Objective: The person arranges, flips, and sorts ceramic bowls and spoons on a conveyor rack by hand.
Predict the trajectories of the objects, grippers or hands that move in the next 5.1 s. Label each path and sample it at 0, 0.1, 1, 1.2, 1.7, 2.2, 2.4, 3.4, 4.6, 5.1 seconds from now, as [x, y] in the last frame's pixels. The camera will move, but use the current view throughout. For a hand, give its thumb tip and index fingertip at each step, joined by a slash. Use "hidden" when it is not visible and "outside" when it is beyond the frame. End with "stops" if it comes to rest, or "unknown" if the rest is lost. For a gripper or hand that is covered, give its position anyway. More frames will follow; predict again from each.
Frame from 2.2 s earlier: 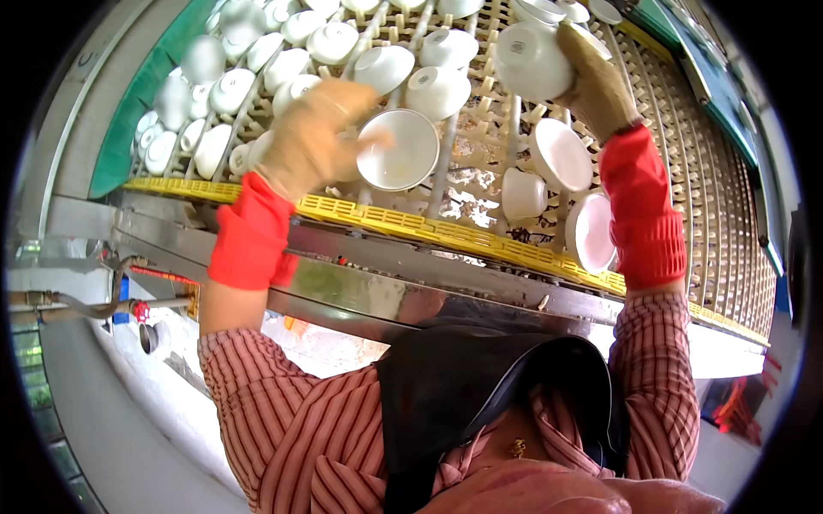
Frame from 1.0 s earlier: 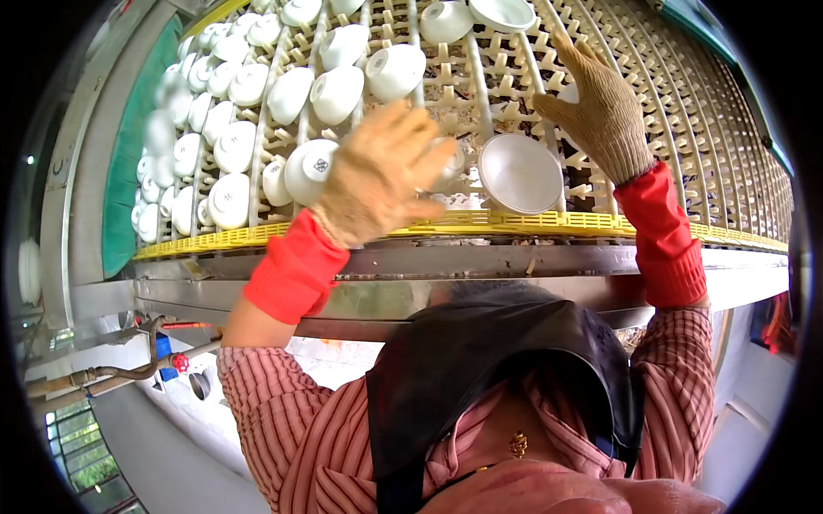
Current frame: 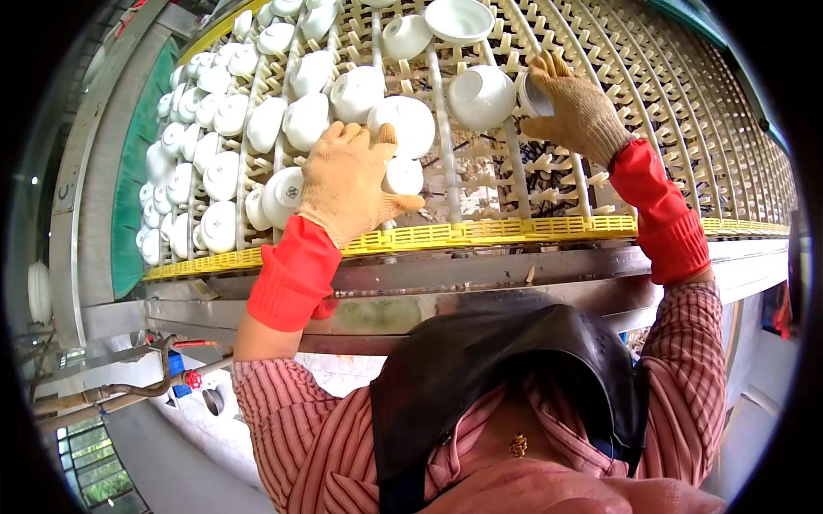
white ceramic cup: [403, 176] [405, 177] hidden hidden [414, 75] [407, 79] stops
white ceramic bowl: [534, 94] [545, 92] [468, 169] [468, 169] [468, 169] [468, 169] [476, 164] [451, 158] stops
white ceramic bowl: [459, 19] [459, 19] [452, 19] [458, 18] [462, 40] stops
left hand: [411, 194]/[389, 139] [407, 202]/[396, 137] [408, 197]/[419, 151] [411, 199]/[421, 146] [419, 78]/[394, 50] [480, 140]/[460, 117] [565, 192]/[558, 157] [551, 169]/[538, 151] [547, 156]/[528, 149] [642, 167]/[629, 147]
right hand: [533, 122]/[535, 80] [541, 134]/[548, 105] [452, 49]/[456, 24] [453, 40]/[467, 32] [517, 26]/[510, 34] [705, 192]/[706, 180] [701, 197]/[701, 187] [713, 188]/[704, 185] [734, 209]/[728, 203] [713, 178]/[713, 169]

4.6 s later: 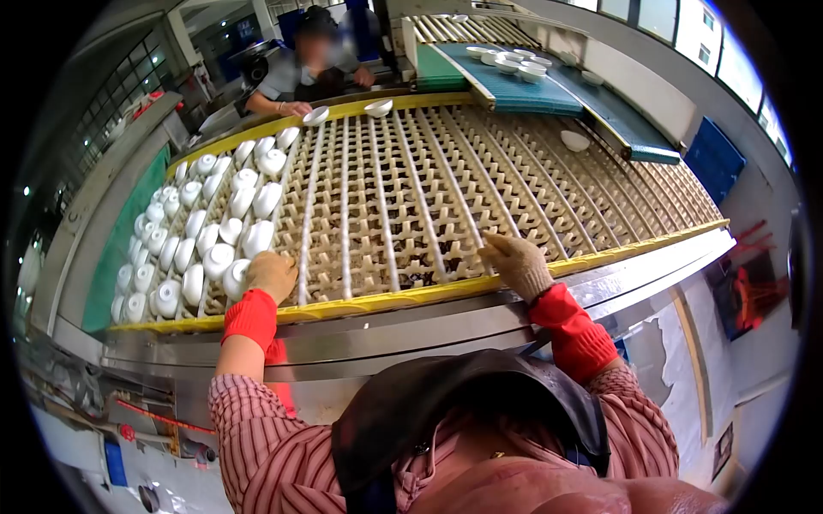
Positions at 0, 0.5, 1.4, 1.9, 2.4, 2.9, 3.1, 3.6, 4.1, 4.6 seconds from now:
white ceramic bowl: hidden hidden hidden hidden hidden hidden [600, 125] [581, 132] [576, 157] [479, 164]
white ceramic bowl: hidden hidden hidden hidden hidden hidden hidden [570, 140] [568, 148] [493, 193]
white ceramic bowl: hidden hidden hidden hidden hidden hidden hidden [564, 146] [563, 140] [511, 205]
left hand: [296, 269]/[289, 267] [365, 256]/[356, 244] [363, 248]/[350, 243] [366, 242]/[356, 244] [363, 247]/[356, 245] [374, 250]/[360, 250] [374, 253]/[362, 250] [371, 260]/[363, 252] [366, 258]/[358, 253] [482, 227]/[467, 198]
right hand: [489, 248]/[489, 247] [484, 234]/[491, 227] [505, 223]/[505, 219] [511, 221]/[509, 213] [526, 208]/[519, 201] [586, 143]/[583, 152] [590, 135]/[592, 150] [575, 149]/[573, 144] [578, 146]/[577, 138] [501, 176]/[483, 158]

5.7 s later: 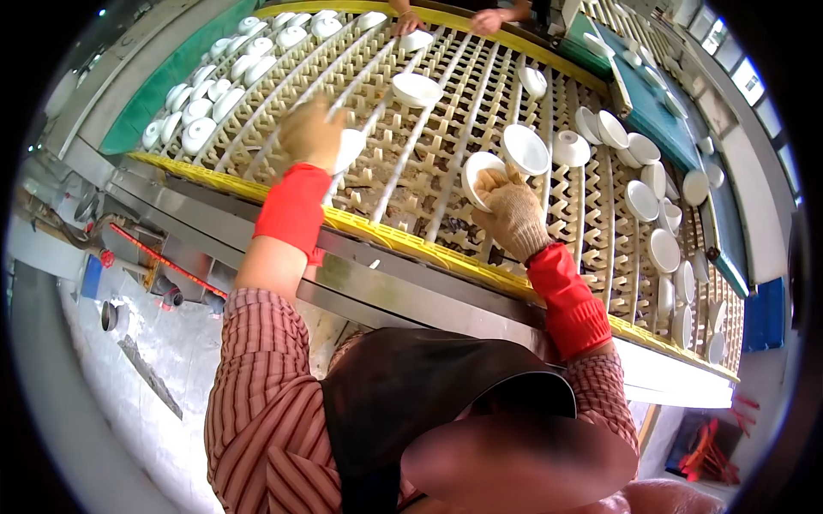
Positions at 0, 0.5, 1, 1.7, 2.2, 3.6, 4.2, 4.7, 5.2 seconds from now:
white ceramic bowl: [415, 89] [414, 89] [349, 108] stops
white ceramic bowl: [485, 179] [487, 186] [453, 133] [401, 120] stops
white ceramic bowl: [525, 149] [525, 149] [525, 149] [530, 152] [471, 152] [463, 144] stops
white ceramic bowl: hidden hidden hidden hidden [667, 249] [654, 249] [618, 226] [539, 215] [490, 197]
white ceramic bowl: hidden hidden hidden hidden hidden [685, 283] [683, 267] [667, 254] [553, 183]
left hand: [346, 111]/[328, 104] [426, 109]/[414, 102] [322, 96]/[313, 101] [444, 194]/[428, 182] [471, 189]/[450, 189] [576, 222]/[582, 190] [605, 250]/[593, 242] [528, 190]/[525, 183] [479, 162]/[449, 159]
right hand: [482, 214]/[485, 194] [482, 218]/[478, 194] [457, 135]/[465, 117] [536, 133]/[526, 141] [596, 182]/[607, 175] [662, 251]/[667, 245] [673, 265]/[685, 266] [669, 247]/[665, 247] [616, 187]/[612, 184]

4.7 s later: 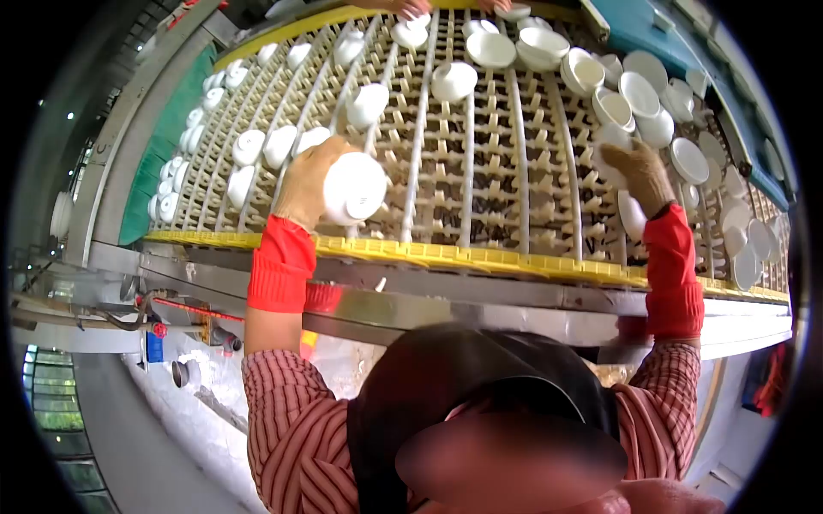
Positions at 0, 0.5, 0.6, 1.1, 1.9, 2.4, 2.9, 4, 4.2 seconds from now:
white ceramic bowl: [352, 188] [330, 186] stops
white ceramic bowl: [612, 154] [397, 137] stops
white ceramic bowl: [613, 111] [613, 111] [613, 111] [603, 109] [563, 179] [564, 183] [493, 222] [371, 204] [391, 192]
white ceramic cup: [616, 107] [616, 107] [616, 107] [598, 137] [562, 188] [562, 173] [479, 200] [431, 189] [431, 189]
white ceramic bowl: [581, 72] [581, 72] [581, 72] [581, 72] [570, 70] [499, 82] [437, 141] stops
white ceramic bowl: hidden hidden hidden hidden hidden [591, 94] [589, 91] [450, 81] [450, 81]
white ceramic bowl: hidden hidden hidden hidden hidden [622, 102] [622, 102] [622, 102] [596, 98]
left hand: [352, 164]/[355, 157] [320, 157]/[302, 166] [341, 153]/[318, 151] [510, 188]/[479, 148] [540, 210]/[538, 176] [547, 205]/[543, 177] [490, 202]/[476, 190] [350, 188]/[320, 182] [400, 184]/[377, 171]
right hand: [603, 144]/[608, 146] [489, 102]/[496, 100] [536, 93]/[552, 84] [597, 97]/[602, 98] [555, 89]/[566, 80] [517, 84]/[506, 63] [556, 113]/[560, 88] [546, 95]/[555, 68] [585, 123]/[592, 105]

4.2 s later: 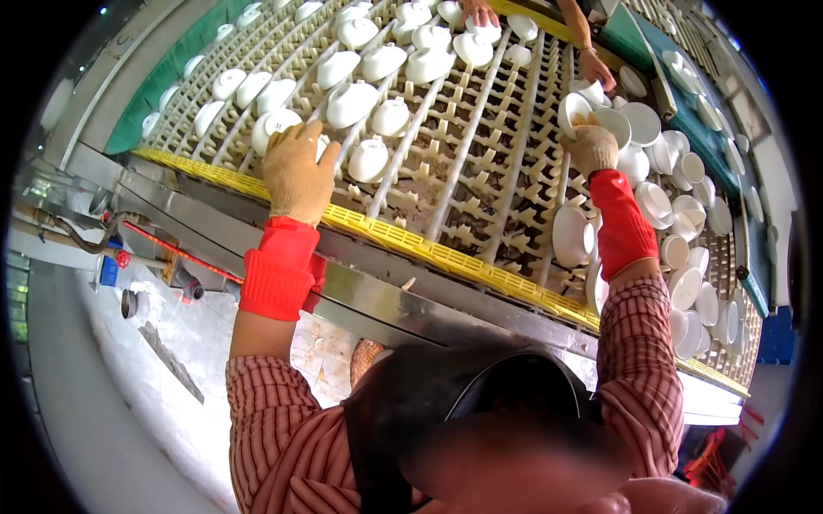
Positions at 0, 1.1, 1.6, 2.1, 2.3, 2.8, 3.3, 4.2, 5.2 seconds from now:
white ceramic bowl: [321, 150] [307, 161] stops
white ceramic bowl: [576, 116] [473, 120] [473, 120] [473, 120] [473, 120] [473, 120] hidden hidden hidden
white ceramic bowl: [611, 128] [567, 122] [514, 109] [514, 109] [514, 109] [514, 109] [514, 109] hidden hidden
white ceramic bowl: [572, 235] [572, 235] [555, 217] [531, 194] [475, 165] [505, 167] [479, 168] stops
white ceramic bowl: hidden hidden hidden [624, 219] [565, 118] [530, 83] [530, 83] hidden hidden
white ceramic bowl: hidden [645, 172] [645, 172] [645, 172] [645, 172] [645, 172] [614, 153] [542, 129] [542, 129]
left hand: [330, 144]/[313, 128] [543, 254]/[552, 209] [586, 281]/[610, 265] [580, 190]/[560, 179] [498, 160]/[477, 131] [544, 194]/[529, 165] [549, 86]/[527, 84] [461, 58]/[435, 50] [471, 62]/[464, 54]
right hand: [557, 138]/[572, 123] [571, 123]/[571, 104] [633, 182]/[647, 176] [630, 200]/[629, 202] [586, 119]/[585, 100] [620, 203]/[634, 182] [656, 154]/[633, 147] [692, 215]/[691, 205] [675, 210]/[685, 213]

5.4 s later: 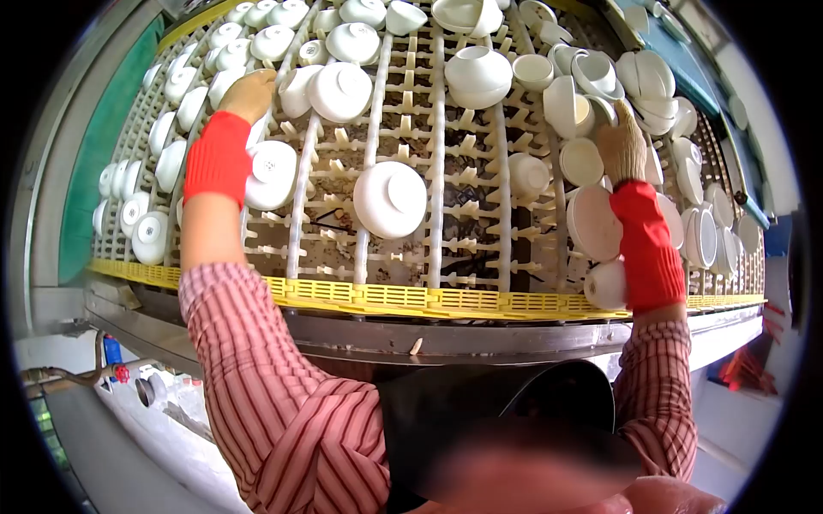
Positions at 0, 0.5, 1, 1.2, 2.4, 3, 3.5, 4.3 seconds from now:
white ceramic bowl: [599, 116] [456, 90] [257, 157] stops
white ceramic cup: [581, 162] [581, 162] [506, 254] [529, 237] [208, 250] [207, 242] stops
white ceramic bowl: [561, 105] [561, 105] [561, 105] [535, 113] [315, 191] [344, 161] [342, 164] [332, 178]
left hand: [270, 80]/[275, 72] [399, 281]/[399, 241] [478, 301]/[497, 257] [512, 301]/[516, 260] [196, 193]/[197, 186] [358, 158]/[325, 120] [339, 188]/[329, 142] [449, 132]/[428, 108]
right hand: [605, 117]/[609, 98] [461, 93]/[440, 33] [532, 177]/[553, 117] [533, 142]/[543, 124] [333, 222]/[315, 191] [587, 198]/[598, 184] [537, 106]/[553, 85] [584, 128]/[595, 86]

